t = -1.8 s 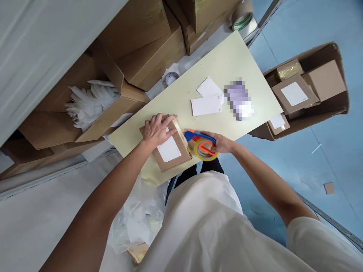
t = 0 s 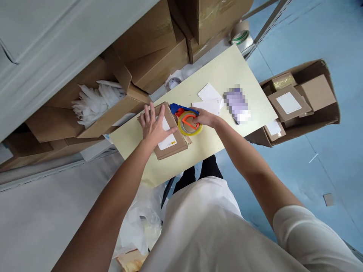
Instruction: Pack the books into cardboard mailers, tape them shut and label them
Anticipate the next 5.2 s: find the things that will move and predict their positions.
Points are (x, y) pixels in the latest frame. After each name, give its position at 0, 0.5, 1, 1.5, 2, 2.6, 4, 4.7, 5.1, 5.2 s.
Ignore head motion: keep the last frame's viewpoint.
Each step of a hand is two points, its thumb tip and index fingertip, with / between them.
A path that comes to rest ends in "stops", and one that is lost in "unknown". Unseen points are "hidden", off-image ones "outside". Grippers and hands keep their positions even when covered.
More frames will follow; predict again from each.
brown cardboard mailer: (165, 131) (164, 130) (155, 133) (156, 133) (156, 137) (155, 139) (156, 142) (160, 149) (164, 148) (163, 149)
orange and blue tape dispenser: (187, 120) (201, 146) (191, 129) (205, 141) (195, 121) (212, 143) (209, 132) stops
left hand: (175, 130)/(161, 107) (176, 128)/(164, 104) (167, 130)/(147, 115) (179, 129)/(168, 113) (180, 134)/(171, 118) (165, 134)/(153, 121) (145, 147)/(133, 144) (144, 167)/(148, 163) (148, 161)/(149, 159) (147, 162)/(139, 156)
right hand: (190, 123)/(187, 111) (206, 154)/(201, 135) (196, 136)/(192, 122) (211, 144)/(199, 128) (186, 121)/(182, 122) (224, 149)/(211, 132) (195, 154)/(191, 130) (176, 144)/(179, 142) unknown

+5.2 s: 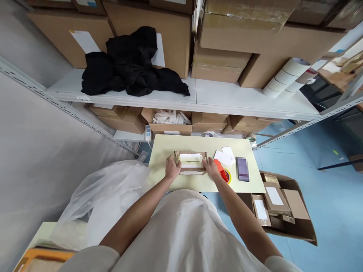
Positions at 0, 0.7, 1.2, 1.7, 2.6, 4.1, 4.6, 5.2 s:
white shipping label: (223, 158) (223, 158) (223, 158) (220, 156) (225, 148) (221, 149) (216, 144) (198, 156)
left hand: (180, 162)/(176, 156) (188, 176)/(188, 161) (188, 163)/(187, 156) (213, 153)/(213, 150) (222, 148)/(218, 147) (224, 146)/(223, 149) (219, 138)/(217, 140) (197, 150)/(198, 146)
right hand: (203, 160)/(208, 156) (192, 174)/(198, 160) (219, 159)/(220, 152) (224, 161)/(222, 156) (227, 155)/(223, 154) (231, 151)/(229, 151) (231, 155)/(228, 156) (221, 180)/(223, 177)

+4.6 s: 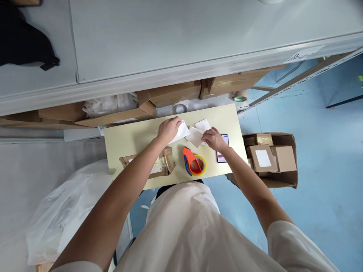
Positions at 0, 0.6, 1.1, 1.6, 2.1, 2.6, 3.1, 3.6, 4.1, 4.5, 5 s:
orange and blue tape dispenser: (193, 162) (193, 162) (205, 144) (174, 12) (179, 21) stops
white shipping label: (179, 131) (147, 163) (140, 173) (136, 170) (117, 176) (96, 212) (92, 222) (88, 225) (89, 223) (83, 225) (88, 222)
left hand: (181, 123)/(181, 124) (145, 154)/(149, 145) (139, 165)/(146, 160) (130, 172)/(121, 161) (114, 182)/(120, 178) (100, 213)/(114, 198) (100, 216)/(114, 205) (100, 217)/(111, 211) (101, 215)/(111, 212) (95, 217)/(106, 214) (101, 215)/(105, 217)
right hand: (204, 139)/(201, 141) (193, 174)/(195, 169) (195, 176)/(199, 163) (157, 52)/(162, 15) (123, 188)/(121, 178) (112, 202)/(113, 196) (108, 211)/(108, 205) (104, 218)/(103, 212) (106, 218)/(107, 210) (102, 218)/(99, 213) (109, 210)/(109, 208)

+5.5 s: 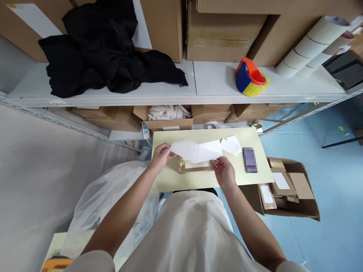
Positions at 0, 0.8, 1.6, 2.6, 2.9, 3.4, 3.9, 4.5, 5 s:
brown cardboard mailer: (197, 164) (197, 164) (197, 164) (197, 164) (195, 161) (195, 159) (196, 158) (212, 174) (310, 200)
white shipping label: (209, 150) (221, 166) (198, 164) (191, 159) (191, 159) (195, 155) (197, 153) (206, 173) (303, 199)
right hand: (221, 157)/(221, 160) (230, 164)/(228, 166) (224, 165)/(225, 158) (208, 158)/(207, 158) (207, 158)/(208, 156) (198, 168)/(201, 154) (211, 159)/(218, 152) (249, 184)/(247, 178) outside

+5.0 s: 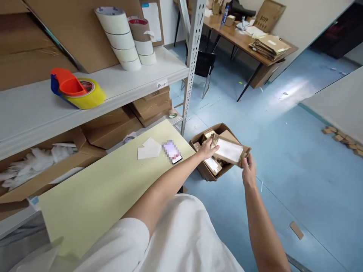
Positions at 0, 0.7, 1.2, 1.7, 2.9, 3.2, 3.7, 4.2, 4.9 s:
brown cardboard mailer: (229, 150) (221, 128) stops
white shipping label: (229, 150) (221, 127) stops
tan book with green title: hidden outside outside outside outside outside outside outside (100, 216)
left hand: (219, 147)/(213, 140) (132, 231)/(130, 226) outside outside unknown
right hand: (242, 158)/(243, 153) (172, 184)/(166, 182) (94, 265)/(96, 263) outside outside outside outside (61, 256)/(81, 224) (97, 186)/(100, 180)

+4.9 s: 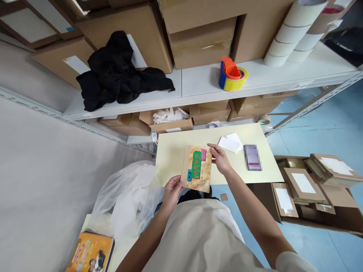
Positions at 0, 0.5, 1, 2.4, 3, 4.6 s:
tan book with green title: (197, 168) (186, 164) (187, 159) (183, 158) (181, 162) (168, 144)
left hand: (182, 181)/(181, 177) (174, 173)/(176, 169) (173, 169)/(176, 165) (173, 170)/(180, 166) (171, 163)/(174, 160) (163, 149)/(162, 146)
right hand: (211, 148)/(208, 145) (198, 153)/(195, 141) (183, 144)/(185, 142) (191, 142)/(192, 140) (183, 150)/(188, 135) (173, 148)/(171, 146)

